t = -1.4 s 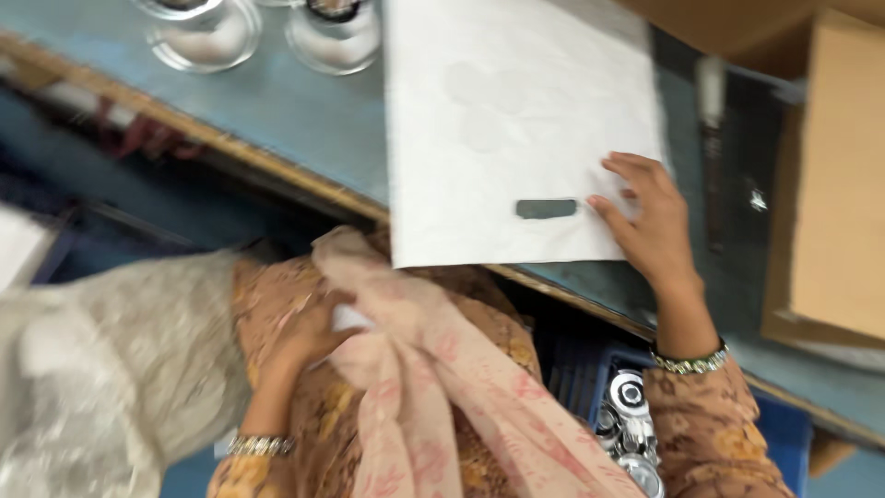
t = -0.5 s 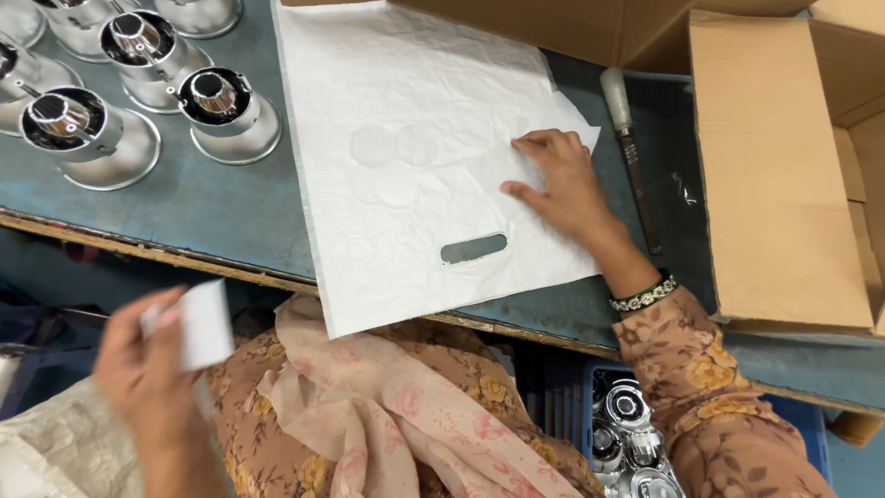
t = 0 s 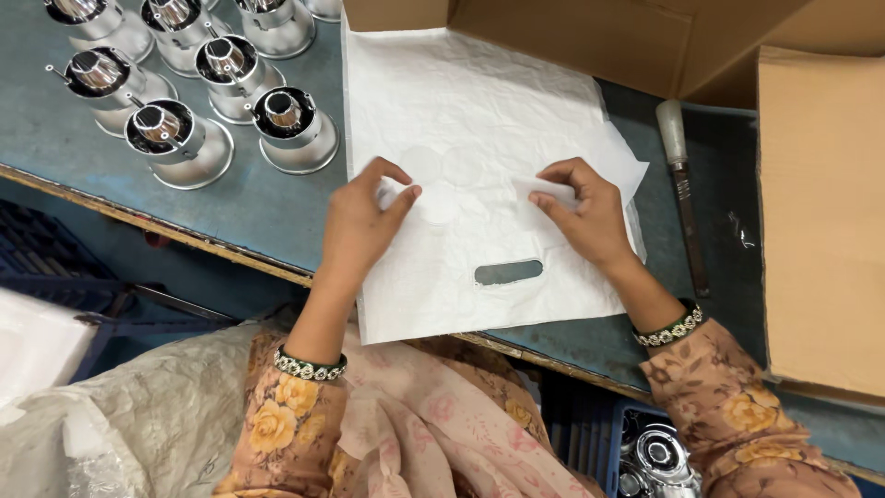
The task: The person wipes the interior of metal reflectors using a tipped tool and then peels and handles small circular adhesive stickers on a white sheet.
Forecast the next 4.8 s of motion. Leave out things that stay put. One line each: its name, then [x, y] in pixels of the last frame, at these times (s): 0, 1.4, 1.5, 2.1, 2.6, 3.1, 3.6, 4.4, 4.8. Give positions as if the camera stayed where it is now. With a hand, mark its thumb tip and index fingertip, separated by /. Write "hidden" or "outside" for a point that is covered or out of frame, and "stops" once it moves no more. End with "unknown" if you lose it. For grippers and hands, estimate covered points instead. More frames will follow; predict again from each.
small white paper sleeve: [393, 194] [458, 194] [452, 192] [457, 200] [466, 200] [485, 169] [499, 179] [486, 198] [484, 186]
small white paper sleeve: [545, 194] [513, 215] [511, 212] [511, 211] [512, 215] [514, 217] [528, 204] [538, 210] [532, 204]
small frosted disc: [463, 166] [491, 169] [482, 164] [503, 180] [510, 185] [514, 195] hidden hidden hidden
left hand: [422, 183]/[404, 182] [493, 184]/[494, 188] [480, 177]/[487, 179] [491, 189]/[489, 177] [495, 190]/[493, 178] [493, 196]/[497, 185] [523, 195]/[509, 174] [522, 199]/[502, 187] [520, 182]/[507, 178]
right hand: [530, 202]/[538, 179] [518, 203]/[514, 193] [520, 201]/[515, 200] [519, 210]/[528, 207] [520, 211]/[522, 206] [522, 211]/[520, 204] [533, 199]/[526, 191] [550, 175]/[530, 181] [556, 189]/[534, 179]

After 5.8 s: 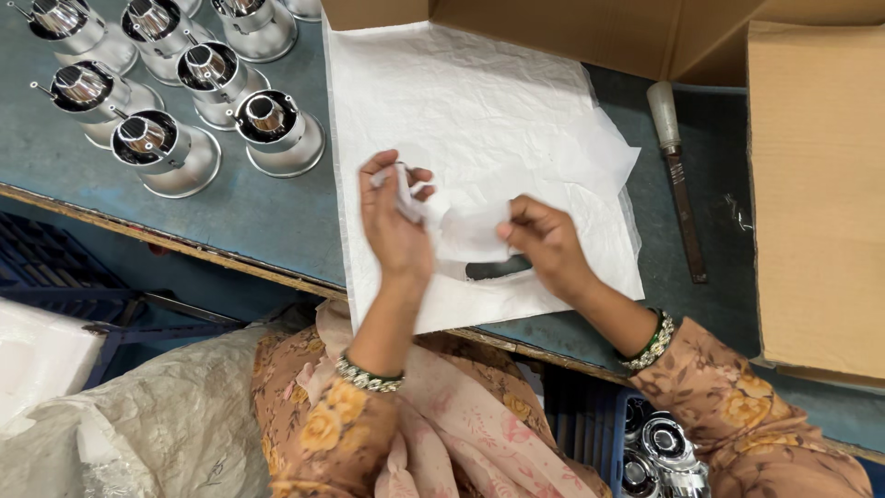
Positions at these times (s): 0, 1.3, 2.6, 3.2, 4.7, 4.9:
small white paper sleeve: [408, 194] [386, 228] [404, 204] [400, 198] [390, 196] [402, 178]
left hand: [393, 172]/[403, 164] [392, 256]/[383, 245] [423, 194]/[417, 194] [424, 191]/[421, 186] stops
right hand: [498, 230]/[499, 230] [431, 218]/[443, 176] [459, 226]/[452, 202] [453, 233]/[443, 209] [459, 214]/[464, 194] [466, 205]/[472, 184]

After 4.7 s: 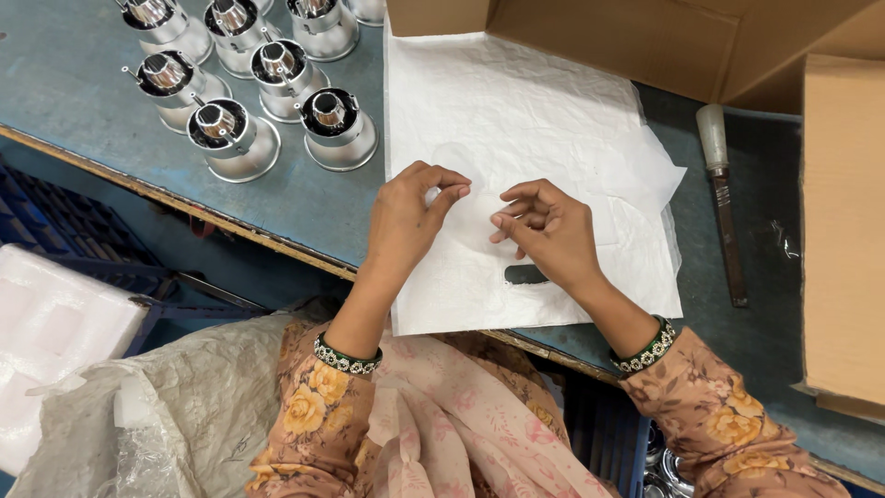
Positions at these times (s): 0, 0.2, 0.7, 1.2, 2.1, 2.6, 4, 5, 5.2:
small white paper sleeve: [436, 195] [448, 179] [439, 167] [436, 164] [423, 188] [417, 229] [432, 221] stops
clear round disc: [477, 221] [487, 213] [481, 213] [477, 214] hidden hidden [474, 180] [468, 203] [462, 206]
left hand: [469, 187]/[463, 183] [468, 192]/[462, 186] [473, 190]/[470, 184] [468, 182]/[469, 176] [417, 184]/[419, 152] [416, 219]/[409, 196] [436, 207]/[428, 199] [438, 202]/[433, 195] [444, 199]/[437, 193]
right hand: [499, 218]/[505, 199] [507, 210]/[513, 191] [503, 206]/[509, 189] [502, 217]/[495, 186] [536, 186]/[540, 153] [459, 227]/[470, 192] [488, 176]/[497, 162] [477, 190]/[477, 181] [470, 198]/[470, 190]

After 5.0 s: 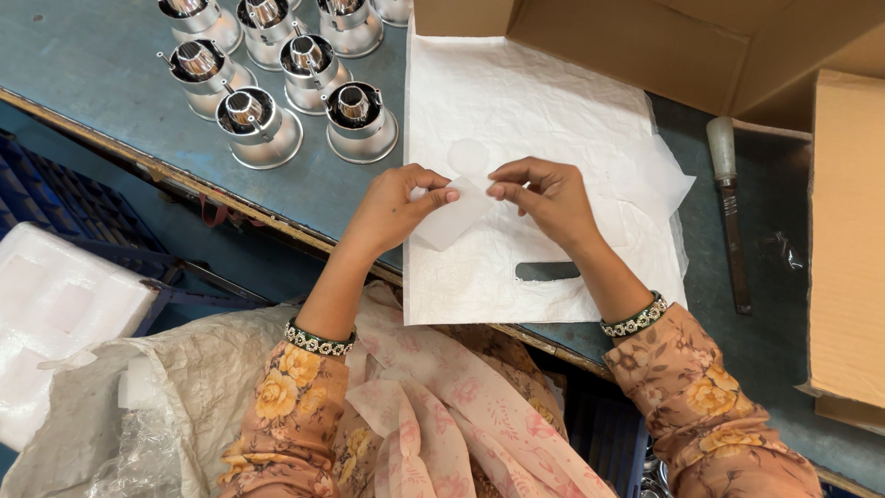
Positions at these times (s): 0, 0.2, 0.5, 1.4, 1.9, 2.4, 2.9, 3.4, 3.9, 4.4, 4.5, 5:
small white paper sleeve: [451, 214] [452, 212] [472, 198] [501, 226] [472, 213] [470, 229] [470, 205] [448, 168] [453, 192] [465, 231] [467, 226] [480, 220]
clear round disc: [484, 199] [479, 202] [519, 173] [526, 165] [530, 161] [493, 219] [502, 226] [510, 233] [501, 227] [509, 207] [510, 203] [520, 178]
left hand: [457, 196]/[450, 190] [463, 193]/[454, 188] [475, 173]/[472, 172] [518, 208]/[511, 194] [481, 203]/[479, 164] [467, 188]/[492, 171] [476, 228]/[461, 184] [455, 180]/[439, 152] [449, 202]/[442, 182] [465, 239]/[477, 191] [468, 231]/[477, 178] [481, 228]/[461, 161]
right hand: [494, 186]/[495, 178] [487, 194]/[487, 187] [533, 153]/[528, 154] [534, 193]/[544, 162] [542, 155]/[545, 133] [497, 227]/[483, 204] [503, 216]/[502, 210] [496, 213]/[485, 205] [491, 200]/[491, 203] [486, 240]/[485, 235] [493, 231]/[488, 225] [537, 173]/[537, 147]

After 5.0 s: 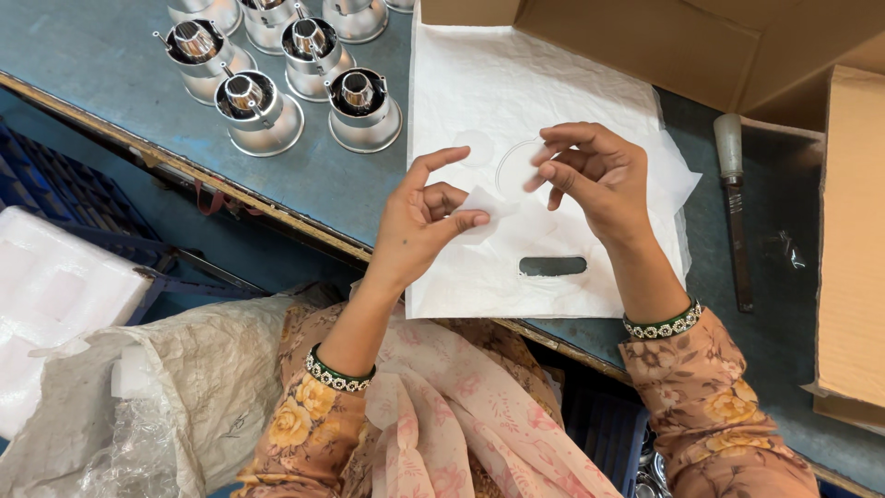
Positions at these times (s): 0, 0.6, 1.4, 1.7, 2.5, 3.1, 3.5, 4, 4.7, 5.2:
small white paper sleeve: [484, 212] [482, 206] [483, 202] [481, 201] [480, 205] [478, 213] [484, 214] [531, 205] hidden hidden
clear round disc: [526, 170] [517, 169] [522, 164] [521, 166] [509, 182] [487, 204] hidden hidden hidden hidden
left hand: [485, 220]/[466, 152] [481, 212]/[456, 150] [479, 208]/[453, 148] [479, 207]/[451, 147] [478, 205]/[449, 146] [482, 200]/[454, 144] [479, 196]/[478, 186] [457, 179]/[452, 165] [265, 242]/[263, 238] [110, 400]/[109, 395]
right hand: [543, 166]/[544, 139] [539, 168]/[543, 142] [545, 163]/[553, 137] [544, 165]/[552, 139] [531, 177]/[535, 156] [502, 194]/[498, 187] [501, 195]/[504, 190] [547, 176]/[548, 172] [562, 162]/[567, 158] [578, 180]/[586, 182]

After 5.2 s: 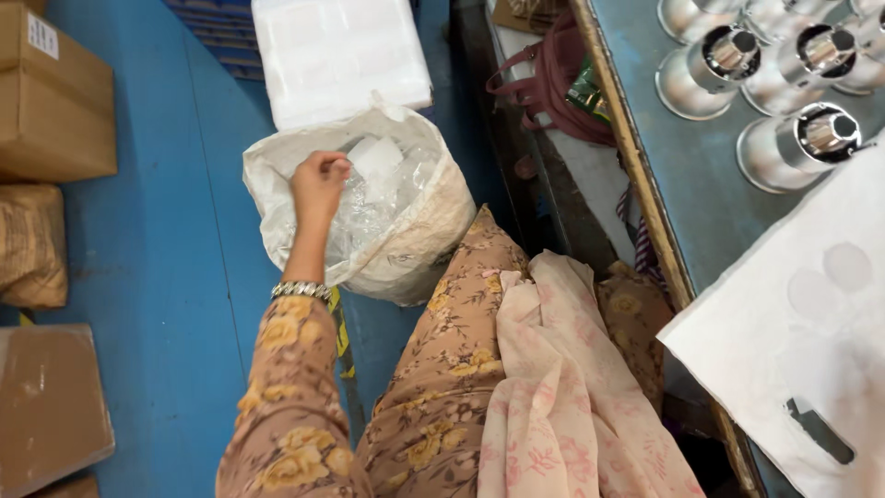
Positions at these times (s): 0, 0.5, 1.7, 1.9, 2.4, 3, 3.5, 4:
small white paper sleeve: hidden hidden [792, 325] [794, 311] [818, 297] [815, 289] [791, 249] [814, 257]
white plastic carrier bag: [823, 332] [823, 332] [823, 332] [823, 332] [823, 332] outside outside outside
left hand: [342, 156]/[342, 152] [375, 163]/[364, 157] [824, 305]/[825, 295] [825, 314]/[828, 291] [828, 268]/[810, 256] [814, 299]/[821, 288] [803, 257]/[803, 237] [799, 267]/[824, 236]
right hand: [846, 347]/[851, 355] [873, 393]/[878, 401] [806, 334]/[789, 319] [800, 332]/[788, 325] [834, 327]/[823, 320] [734, 422]/[743, 405] [826, 268]/[870, 254] [807, 271]/[869, 248]

